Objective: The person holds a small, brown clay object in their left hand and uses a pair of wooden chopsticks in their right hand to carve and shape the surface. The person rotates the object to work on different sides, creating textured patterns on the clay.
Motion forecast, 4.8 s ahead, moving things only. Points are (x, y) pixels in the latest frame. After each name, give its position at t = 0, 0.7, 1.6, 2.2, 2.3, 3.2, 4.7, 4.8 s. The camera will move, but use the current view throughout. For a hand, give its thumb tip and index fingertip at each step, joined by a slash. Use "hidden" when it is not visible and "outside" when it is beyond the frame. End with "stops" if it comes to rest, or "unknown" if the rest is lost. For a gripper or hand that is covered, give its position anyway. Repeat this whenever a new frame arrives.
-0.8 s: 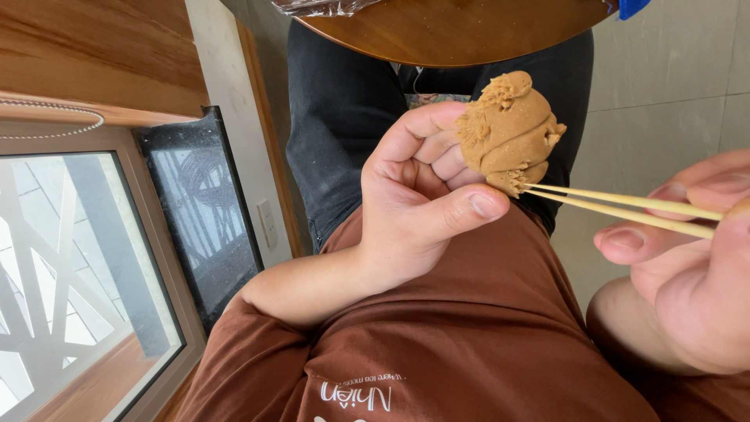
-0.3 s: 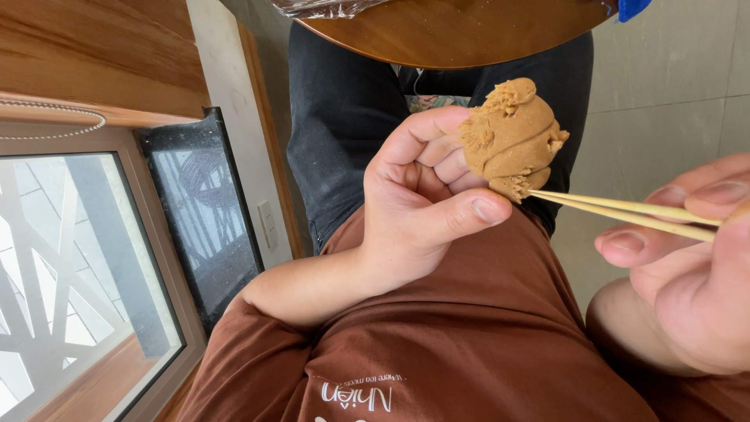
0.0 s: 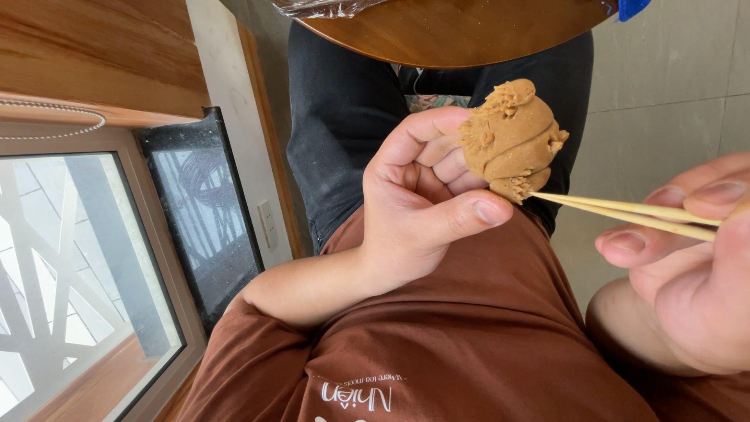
brown clay figure: (512, 141) (510, 136) (534, 113) (534, 116) (535, 116) (532, 115) (535, 126) (537, 126)
pair of wooden chopsticks: (635, 212) (652, 223) (626, 198) (624, 198) (625, 198) (630, 200) (637, 219) (638, 220)
left hand: (497, 210)/(466, 121) (497, 204)/(466, 119) (499, 155)/(510, 115) (498, 162)/(509, 119) (498, 162)/(509, 121) (499, 165)/(503, 123) (508, 183)/(505, 127) (509, 181)/(508, 129)
right hand: (623, 200)/(694, 207) (698, 231)/(720, 219) (749, 244)/(694, 222) (747, 240)/(690, 229) (747, 240)/(694, 220) outside/(702, 216) outside/(709, 223) outside/(708, 231)

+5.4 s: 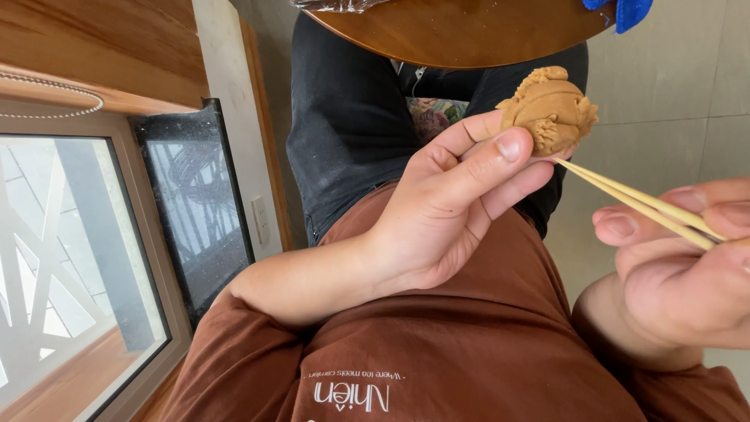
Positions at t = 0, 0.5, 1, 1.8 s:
right hand: outside/(717, 201) outside/(693, 221) outside/(699, 211) outside/(700, 215)

